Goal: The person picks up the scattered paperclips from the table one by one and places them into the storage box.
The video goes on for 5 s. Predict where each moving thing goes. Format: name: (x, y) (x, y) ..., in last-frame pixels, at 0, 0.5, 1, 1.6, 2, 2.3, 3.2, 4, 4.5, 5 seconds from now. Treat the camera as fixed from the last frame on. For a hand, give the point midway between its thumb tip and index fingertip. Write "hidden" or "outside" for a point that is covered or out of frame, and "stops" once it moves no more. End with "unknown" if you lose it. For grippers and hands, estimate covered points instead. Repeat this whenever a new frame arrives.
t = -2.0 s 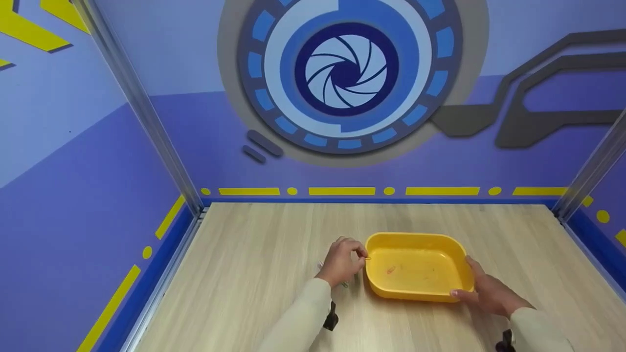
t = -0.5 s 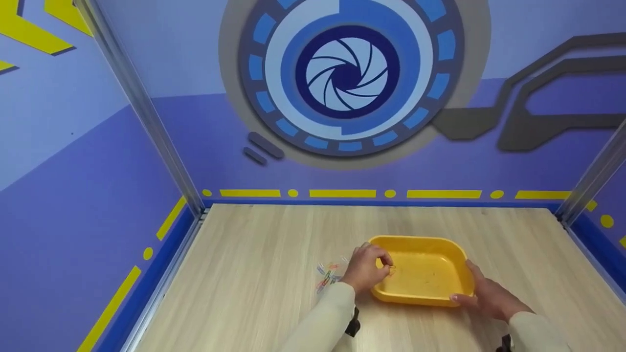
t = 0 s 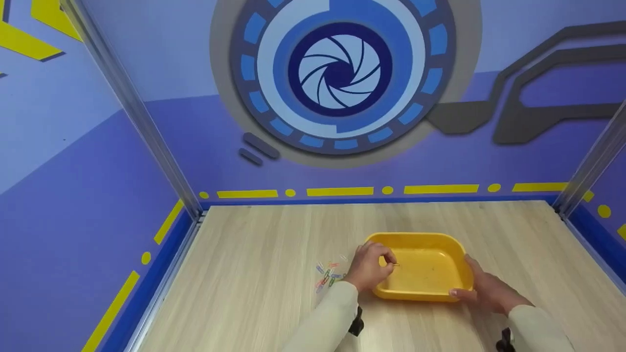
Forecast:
dark paperclip: (396, 265) (402, 266) (395, 280) stops
left hand: (398, 268) (403, 268) (404, 268) (394, 262) (383, 258) (371, 257) (345, 257) (337, 259) (332, 264) (329, 267)

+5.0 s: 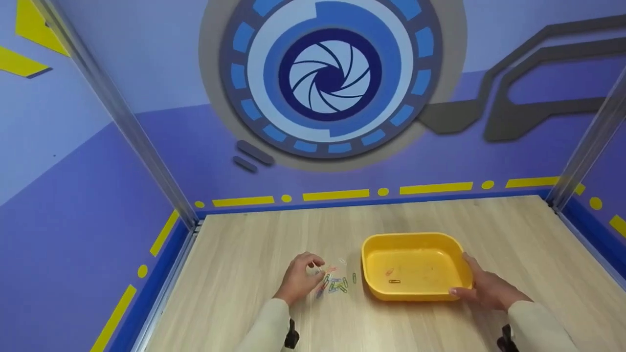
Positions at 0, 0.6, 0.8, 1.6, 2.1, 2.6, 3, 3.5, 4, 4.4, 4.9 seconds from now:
white paperclip: hidden hidden hidden hidden hidden hidden (332, 278) (335, 277) (334, 276) (336, 274) (341, 268)
left hand: (328, 271) (330, 274) (330, 274) (336, 278) (338, 280) (338, 279) (339, 280) (339, 277) (338, 277) (339, 276) (343, 272)

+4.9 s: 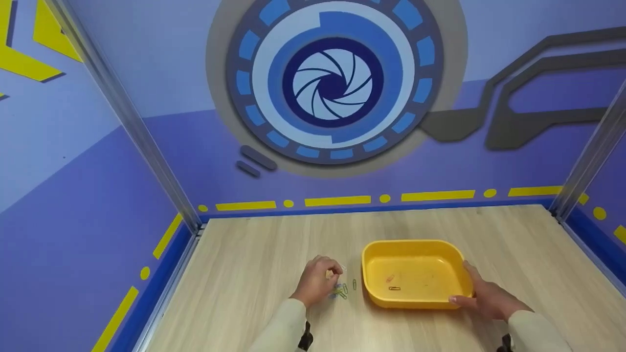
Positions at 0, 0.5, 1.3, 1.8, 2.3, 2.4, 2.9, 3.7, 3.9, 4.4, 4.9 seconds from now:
white paperclip: (341, 274) (349, 270) (360, 267) (371, 266) (379, 267) (381, 268) (386, 267) (387, 262) stops
left hand: (343, 277) (351, 272) (364, 269) (374, 268) (381, 270) (383, 270) (389, 270) (389, 265) (388, 263) stops

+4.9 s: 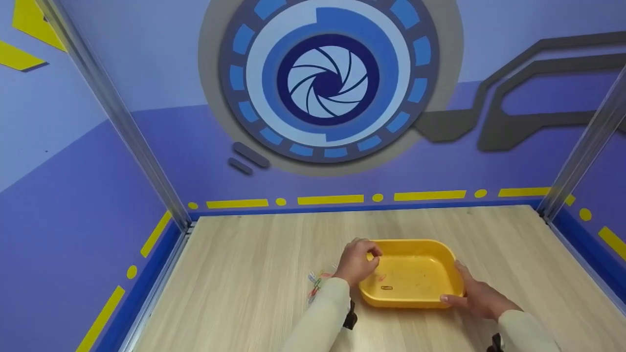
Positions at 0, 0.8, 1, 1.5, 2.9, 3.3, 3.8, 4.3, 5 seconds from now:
white paperclip: (380, 257) (379, 271) stops
left hand: (384, 259) (375, 261) (371, 261) (353, 260) (327, 266) (323, 266) (320, 268) (319, 270) (316, 273)

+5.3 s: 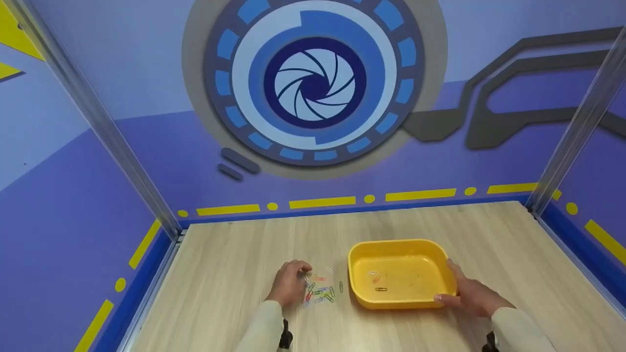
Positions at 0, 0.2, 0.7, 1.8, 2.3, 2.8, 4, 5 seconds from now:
pale pink paperclip: hidden hidden hidden (309, 283) (313, 283) (315, 282) (333, 273) (342, 272)
left hand: (310, 278) (310, 278) (309, 281) (312, 287) (315, 286) (316, 287) (335, 275) (345, 274)

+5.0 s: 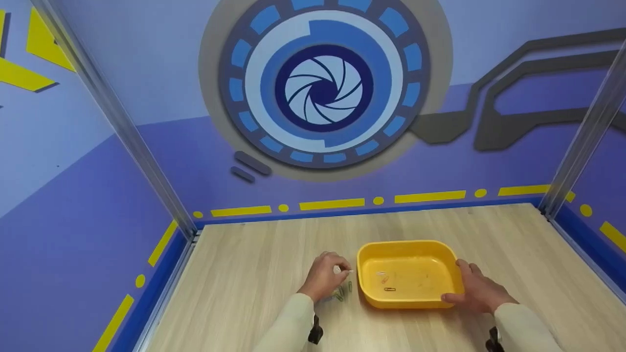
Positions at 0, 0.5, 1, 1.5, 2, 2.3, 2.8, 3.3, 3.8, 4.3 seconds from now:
pale pink paperclip: (350, 271) (352, 271) (355, 272) (365, 271) (371, 272) (373, 273) (375, 272) (375, 273) (382, 276) (382, 276)
left hand: (353, 273) (354, 273) (359, 273) (368, 272) (372, 274) stops

